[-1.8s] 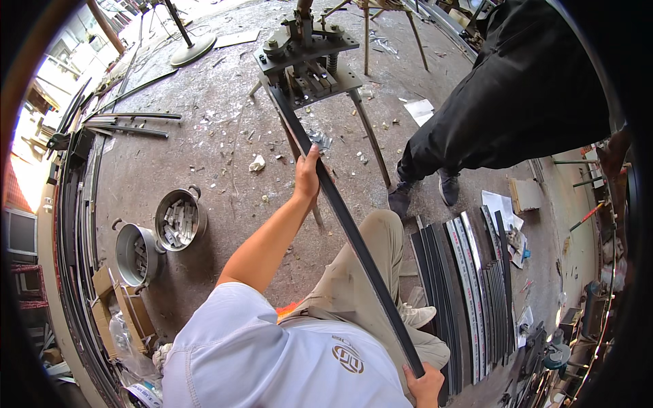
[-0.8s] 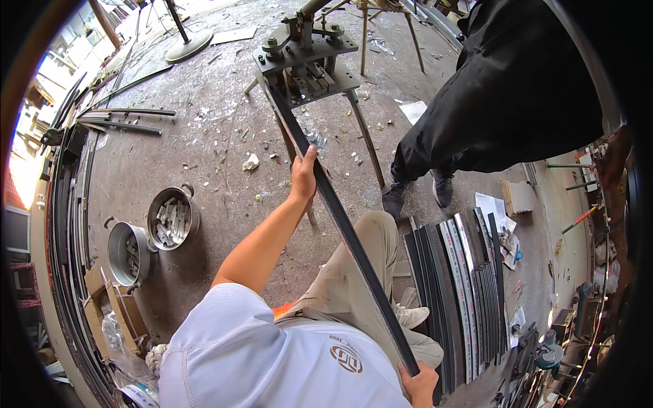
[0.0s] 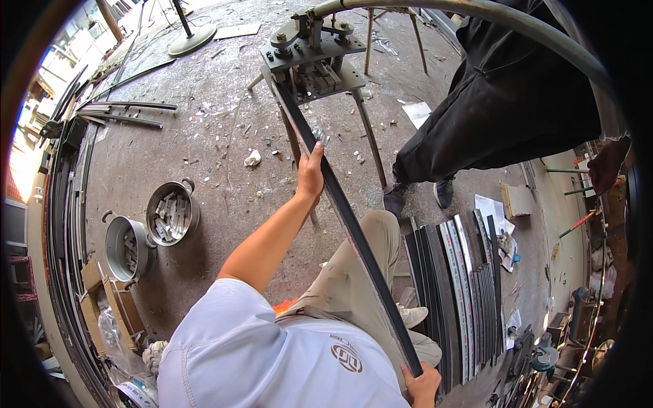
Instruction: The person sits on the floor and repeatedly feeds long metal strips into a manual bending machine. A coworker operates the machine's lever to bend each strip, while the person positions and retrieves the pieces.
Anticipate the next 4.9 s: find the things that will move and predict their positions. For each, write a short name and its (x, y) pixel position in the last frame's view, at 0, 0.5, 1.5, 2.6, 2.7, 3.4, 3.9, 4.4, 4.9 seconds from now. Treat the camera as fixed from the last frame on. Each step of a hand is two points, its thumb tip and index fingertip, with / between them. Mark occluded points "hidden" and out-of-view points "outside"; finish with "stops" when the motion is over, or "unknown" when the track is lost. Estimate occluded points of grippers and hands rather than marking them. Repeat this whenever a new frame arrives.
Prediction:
right hand: (402, 367)/(415, 370) (402, 368)/(416, 370) (401, 368)/(413, 370) (400, 368)/(414, 370) (400, 367)/(413, 370) (398, 367)/(411, 369) (400, 367)/(413, 369) (406, 377)/(420, 376) (403, 384)/(418, 380)

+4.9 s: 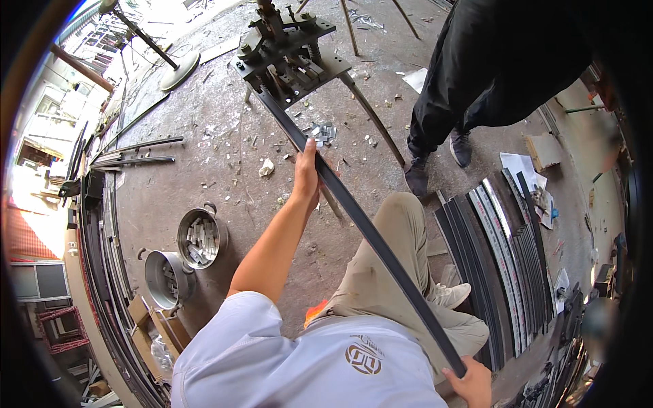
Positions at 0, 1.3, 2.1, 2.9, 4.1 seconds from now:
long black metal strip: (362, 222) (461, 308) (492, 307) (502, 286) (502, 286)
left hand: (306, 139)/(318, 156) (426, 250)/(423, 255) (395, 272)/(398, 248) stops
right hand: (444, 372)/(461, 366) (462, 342)/(473, 336) (492, 336)/(501, 329) (490, 293)/(497, 286) (491, 271)/(496, 271)

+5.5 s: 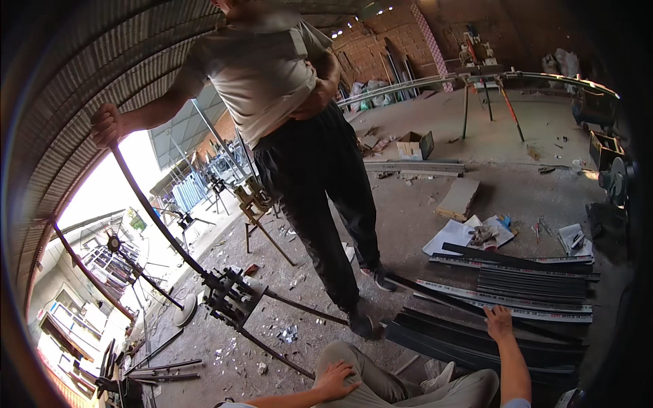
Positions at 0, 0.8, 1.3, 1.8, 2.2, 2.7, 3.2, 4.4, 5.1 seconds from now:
long black metal strip with white printed film: (480, 310) (402, 366) (359, 349) (341, 342) (336, 341) (362, 331) (356, 333) (346, 332) (345, 333)
left hand: (360, 385)/(354, 372) (375, 353)/(387, 357) (324, 328)/(344, 339) (304, 321)/(322, 328) (301, 320)/(318, 328) (305, 332)/(328, 332) (349, 349)/(338, 341) stops
right hand: (486, 320)/(486, 309) (424, 375)/(418, 353) (484, 397)/(494, 386) (478, 404)/(491, 395) (474, 402)/(490, 391) (483, 379)/(500, 367) (472, 382)/(492, 363) (454, 374)/(468, 367) (452, 375)/(466, 368)

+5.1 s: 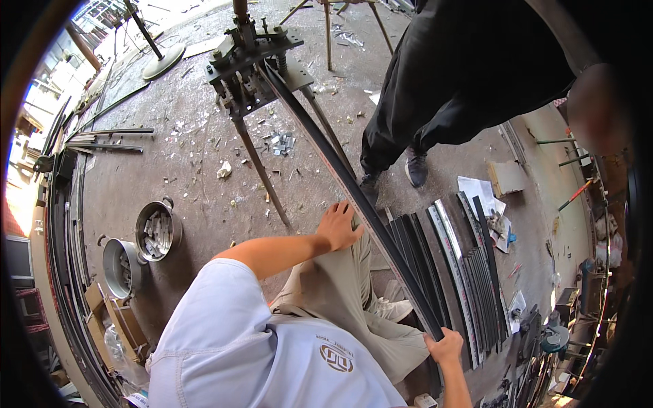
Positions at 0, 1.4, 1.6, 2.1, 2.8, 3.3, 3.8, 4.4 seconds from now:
long black metal strip with white printed film: (362, 204) (365, 202) (368, 196) (372, 192) (367, 204) (375, 204) (359, 222) (343, 216)
left hand: (360, 227)/(352, 207) (359, 228)/(351, 206) (359, 227)/(351, 206) (357, 226)/(352, 205) (325, 135)/(337, 146) (351, 160)/(355, 166) (343, 189)/(346, 194) (324, 183)/(329, 193)
right hand: (427, 334)/(438, 337) (429, 337)/(444, 336) (428, 338)/(448, 332) (434, 337)/(446, 333) (427, 336)/(441, 335) (434, 343)/(451, 340) (418, 362)/(428, 362) (411, 360)/(422, 361)

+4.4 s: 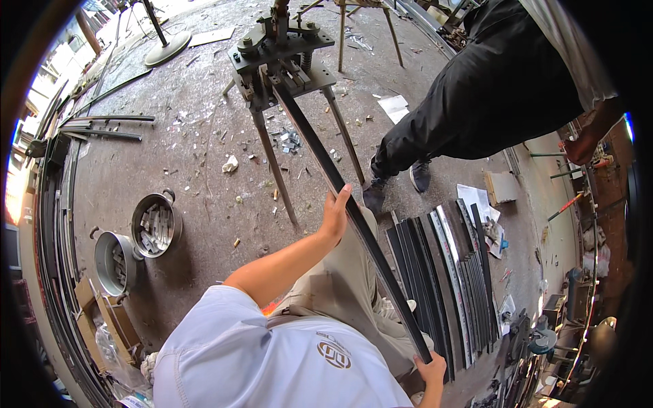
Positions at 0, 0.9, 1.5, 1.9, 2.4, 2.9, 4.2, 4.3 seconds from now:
long black metal strip with white printed film: (357, 217) (360, 206) (362, 206) (362, 204) (364, 206) (362, 205) (365, 212) (365, 212)
left hand: (345, 184)/(347, 194) (339, 162)/(338, 173) (341, 161)/(344, 172) (343, 159)/(346, 171) (345, 158)/(346, 172) (341, 160)/(344, 170) (337, 155)/(340, 168) (336, 155)/(338, 168)
right hand: (415, 358)/(424, 358) (427, 350)/(440, 352) (429, 349)/(441, 351) (429, 350)/(442, 351) (427, 350)/(443, 343) (429, 349)/(442, 350) (433, 352)/(447, 351) (433, 353)/(447, 351)

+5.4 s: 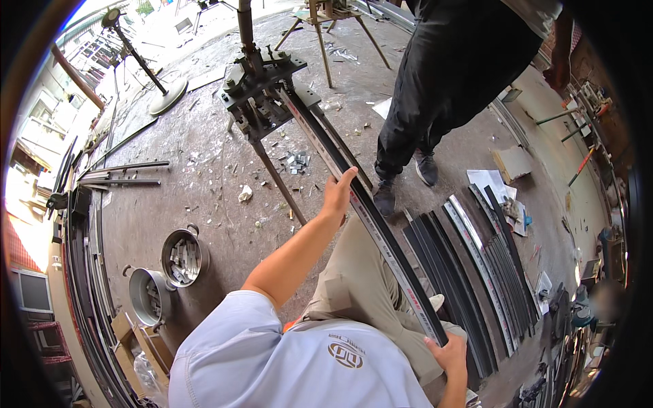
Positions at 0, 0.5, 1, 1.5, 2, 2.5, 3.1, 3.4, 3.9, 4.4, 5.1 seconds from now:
long black metal strip with white printed film: (372, 216) (373, 214) (430, 219) (604, 310) (536, 321) (457, 254) (401, 214) (395, 212) (393, 216) (388, 213) (384, 210)
left hand: (354, 169)/(347, 180) (363, 180)/(361, 186) (454, 278)/(459, 263) (430, 293)/(427, 284) (457, 298)/(455, 291) (445, 231)/(455, 239) (396, 187)/(393, 200) (389, 184)/(382, 196) (388, 188)/(382, 197) (382, 189)/(376, 199) (381, 229)/(372, 213)
right hand: (426, 341)/(437, 340) (431, 343)/(445, 343) (492, 319)/(502, 306) (567, 310)/(573, 312) (544, 309)/(542, 300) (467, 294)/(473, 282) (473, 353)/(486, 348) (467, 348)/(481, 341) (464, 347)/(476, 343) (458, 341)/(474, 337) (455, 327)/(472, 321)

